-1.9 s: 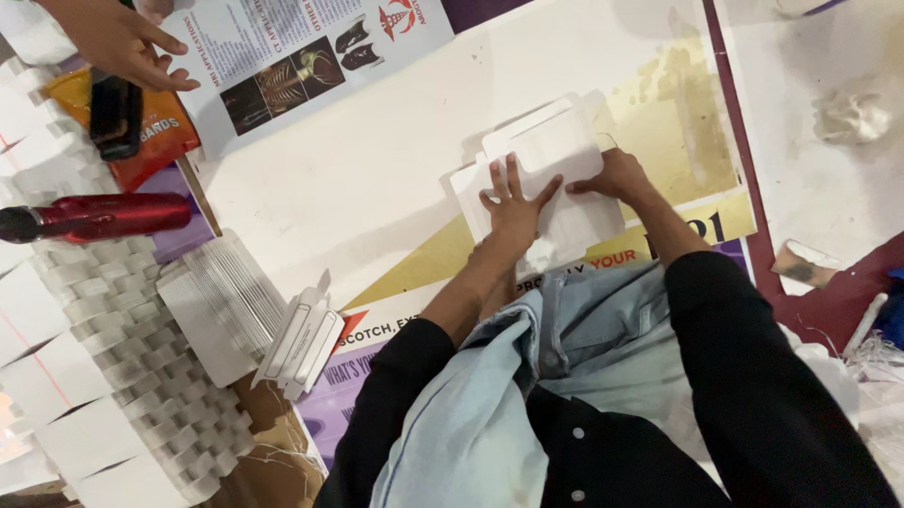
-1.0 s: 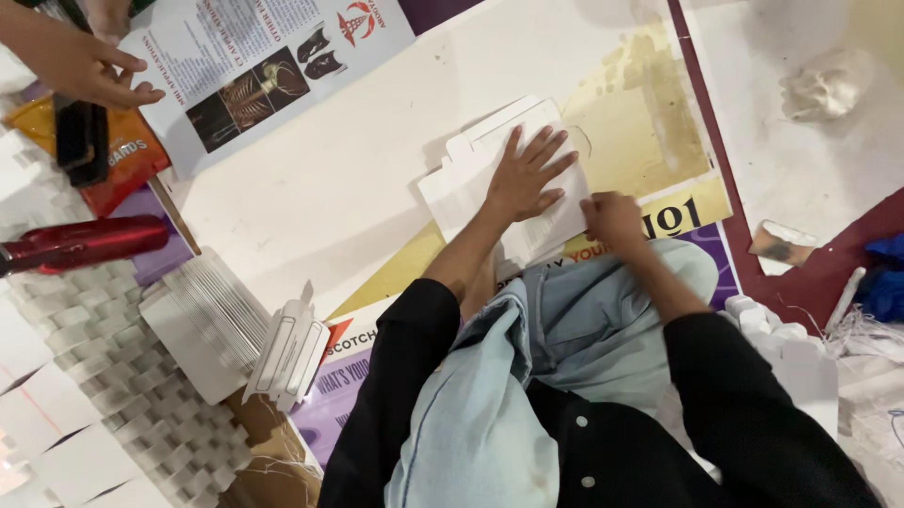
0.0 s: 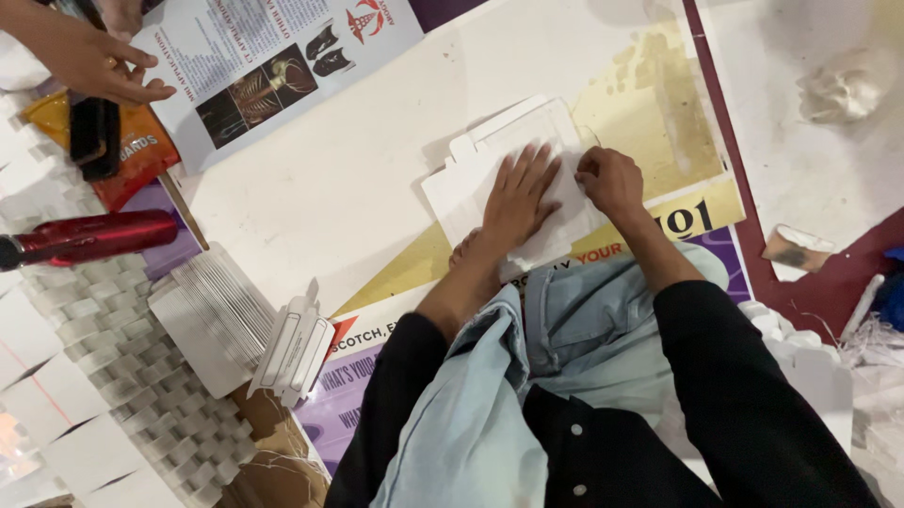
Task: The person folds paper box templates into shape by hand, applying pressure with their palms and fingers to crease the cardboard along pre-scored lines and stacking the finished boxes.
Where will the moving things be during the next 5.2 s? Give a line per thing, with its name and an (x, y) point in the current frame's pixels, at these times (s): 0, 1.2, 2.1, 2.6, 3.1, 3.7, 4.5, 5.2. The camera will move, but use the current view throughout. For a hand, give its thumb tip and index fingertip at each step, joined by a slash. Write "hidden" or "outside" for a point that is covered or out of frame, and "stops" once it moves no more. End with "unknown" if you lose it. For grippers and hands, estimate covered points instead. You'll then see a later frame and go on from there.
stack of white box templates: (514, 183) (511, 203) (510, 198) (508, 199) (508, 196) (510, 201) (512, 197) (507, 202)
left hand: (560, 205)/(559, 158) (481, 213)/(446, 172) (468, 214)/(428, 167) (443, 201)/(430, 186) (441, 201)/(430, 184) (441, 202)/(427, 187) (528, 223)/(527, 174) (517, 210)/(512, 167)
right hand: (577, 176)/(584, 170) (536, 207)/(537, 207) (526, 207)/(539, 205) (502, 234)/(515, 226) (491, 233)/(512, 222) (501, 254)/(519, 260) (540, 224)/(566, 222) (538, 240)/(538, 240)

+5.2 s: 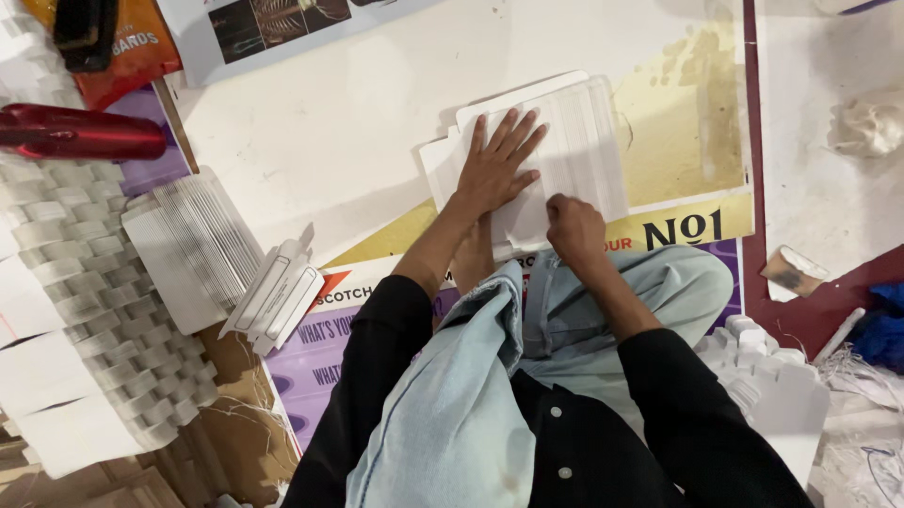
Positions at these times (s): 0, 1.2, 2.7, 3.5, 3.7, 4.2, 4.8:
stack of white box templates: (528, 165) (525, 167) (519, 160) (534, 159) (529, 159) (558, 136) (580, 125)
left hand: (537, 175)/(542, 129) (539, 176)/(549, 129) (543, 187)/(559, 142) (562, 186)/(578, 146) (565, 185)/(581, 143) (533, 184)/(599, 129) (551, 166)/(624, 117)
right hand: (552, 210)/(551, 209) (567, 207)/(577, 206) (604, 188)/(605, 184) (600, 163)/(619, 153) (583, 172)/(599, 159) (633, 170)/(645, 184) (675, 153)/(693, 162)

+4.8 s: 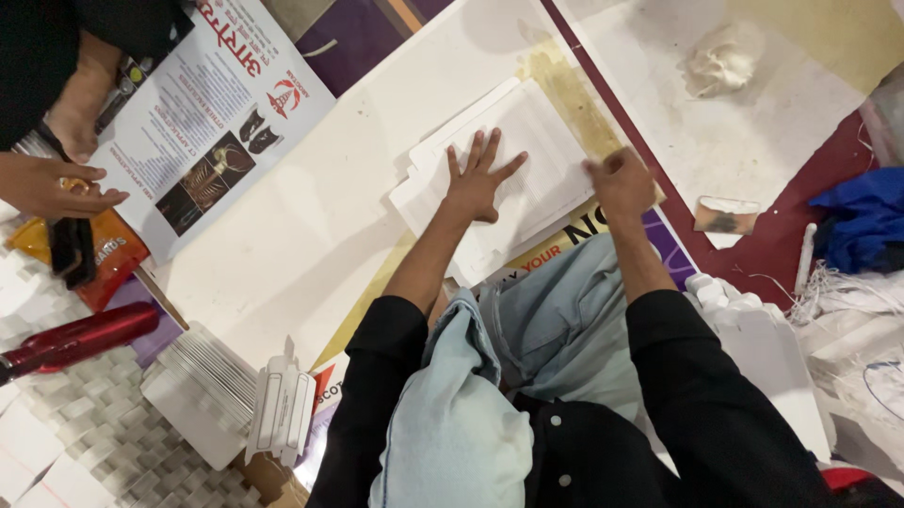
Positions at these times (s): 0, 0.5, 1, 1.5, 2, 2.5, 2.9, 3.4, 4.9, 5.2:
small orange glue spreader card: (725, 217) (725, 217) (725, 217) (725, 217) (725, 217) (737, 208) (794, 191) (777, 109) (741, 115) (736, 137)
left hand: (483, 219)/(526, 154) (487, 218)/(527, 152) (480, 221)/(522, 156) (478, 223)/(520, 156) (482, 229)/(514, 160) (532, 231)/(555, 190) (553, 245)/(568, 209) (550, 246)/(568, 212) (552, 243)/(568, 210) (561, 252)/(575, 213)
right hand: (591, 164)/(612, 164) (616, 124)/(624, 113) (598, 134)/(613, 119) (584, 178)/(596, 181) (695, 220)/(760, 225) (697, 221)/(758, 229) (794, 199)/(794, 210) (779, 127)/(774, 130) (755, 119)/(756, 125) (752, 131)/(759, 136)

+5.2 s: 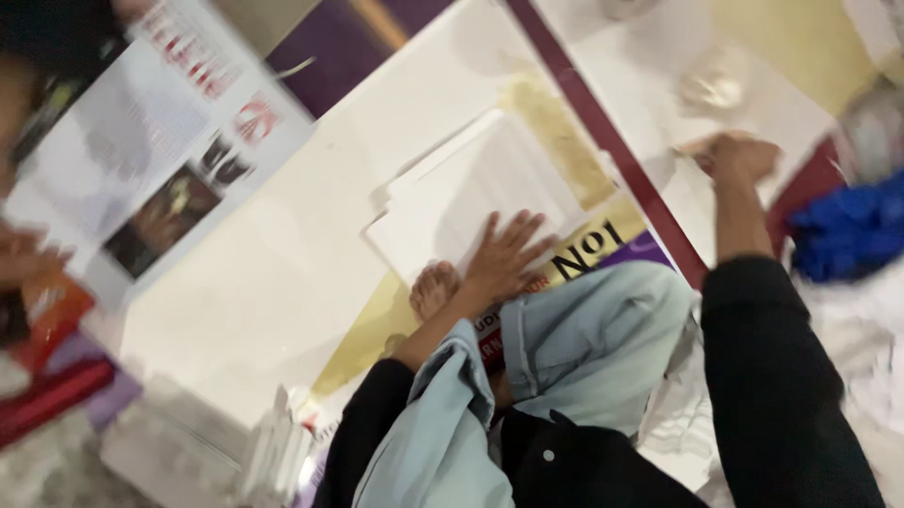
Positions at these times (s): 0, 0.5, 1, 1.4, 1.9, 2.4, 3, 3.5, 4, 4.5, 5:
stack of white box templates: (473, 205) (493, 218) (483, 226) (483, 224) (476, 231) (476, 230) (475, 230) (479, 230) (479, 229) (485, 219) (484, 228)
small orange glue spreader card: (702, 145) (489, 215) (458, 213) (451, 222) (507, 181) (566, 125) (514, 166) (488, 200) (558, 138) (476, 210) (558, 148)
left hand: (546, 272)/(556, 233) (562, 299)/(566, 263) (566, 299)/(564, 254) (566, 298)/(565, 243) (566, 306)/(571, 250) (572, 306)/(572, 251) (567, 299)/(569, 247) (571, 300)/(574, 246) (567, 303)/(571, 249) (581, 295)/(582, 246) (590, 304)/(583, 244)
right hand: (709, 131)/(716, 135) (492, 214)/(500, 212) (460, 214)/(470, 213) (454, 216)/(466, 215) (508, 177)/(520, 172) (563, 129)/(573, 127) (520, 166)/(522, 171) (493, 196)/(501, 191) (561, 130)/(570, 128) (480, 205)/(484, 202) (564, 145)/(565, 140)

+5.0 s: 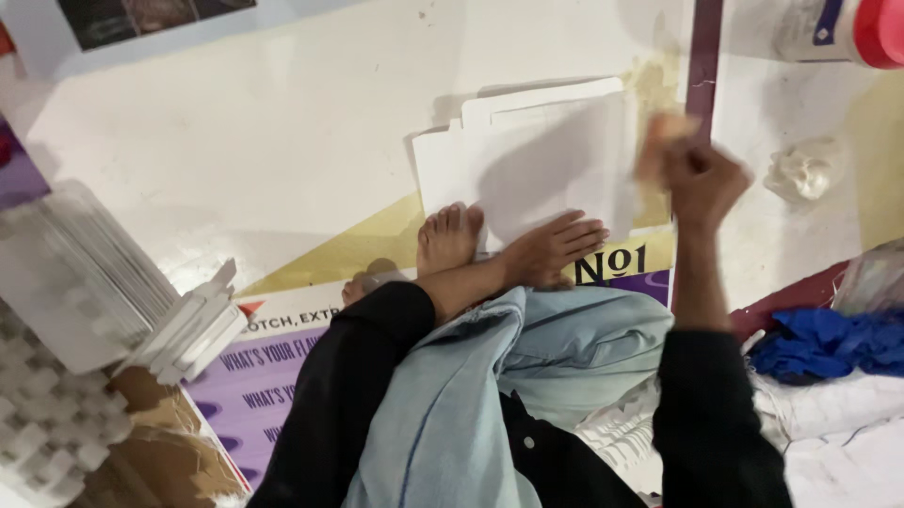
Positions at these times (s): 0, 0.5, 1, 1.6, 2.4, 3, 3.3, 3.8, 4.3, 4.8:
stack of white box templates: (523, 167) (521, 161) (532, 158) (516, 162) (518, 164) (514, 163) (513, 164) (513, 172) (525, 146) (522, 160)
small orange glue spreader card: (664, 148) (567, 187) (528, 193) (623, 178) (539, 185) (595, 163) (537, 176) (674, 179) (566, 217) (544, 206)
left hand: (572, 291)/(603, 241) (573, 296)/(601, 254) (575, 299)/(602, 254) (566, 299)/(595, 255) (567, 304)/(599, 261) (564, 307)/(598, 262) (562, 307)/(595, 263) (561, 307)/(589, 269) (546, 313)/(578, 286) (550, 318)/(580, 287)
right hand: (671, 149)/(673, 145) (561, 181)/(571, 174) (539, 190)/(546, 186) (632, 170)/(641, 166) (543, 184)/(552, 183) (602, 155)/(610, 151) (565, 172)/(565, 166) (669, 180)/(677, 182) (572, 220)/(569, 226) (544, 204)/(553, 202)

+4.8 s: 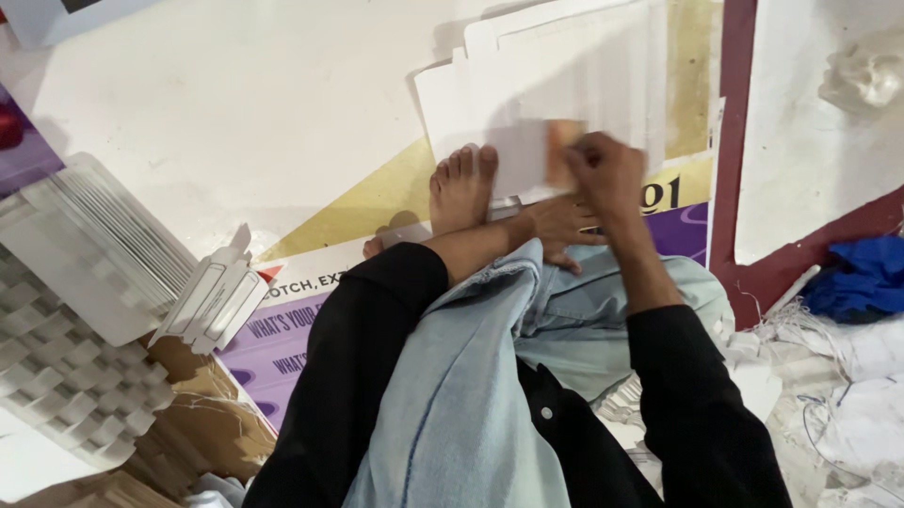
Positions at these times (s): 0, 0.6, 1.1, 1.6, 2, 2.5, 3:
small orange glue spreader card: (565, 152) (545, 157) (656, 128) (601, 153) (583, 148) (736, 119) (801, 202)
right hand: (565, 150)/(575, 146) (547, 155)/(557, 150) (661, 125)/(669, 120) (621, 149)/(630, 147) (588, 151)/(595, 142) (744, 131)/(755, 123) (787, 217)/(791, 212)

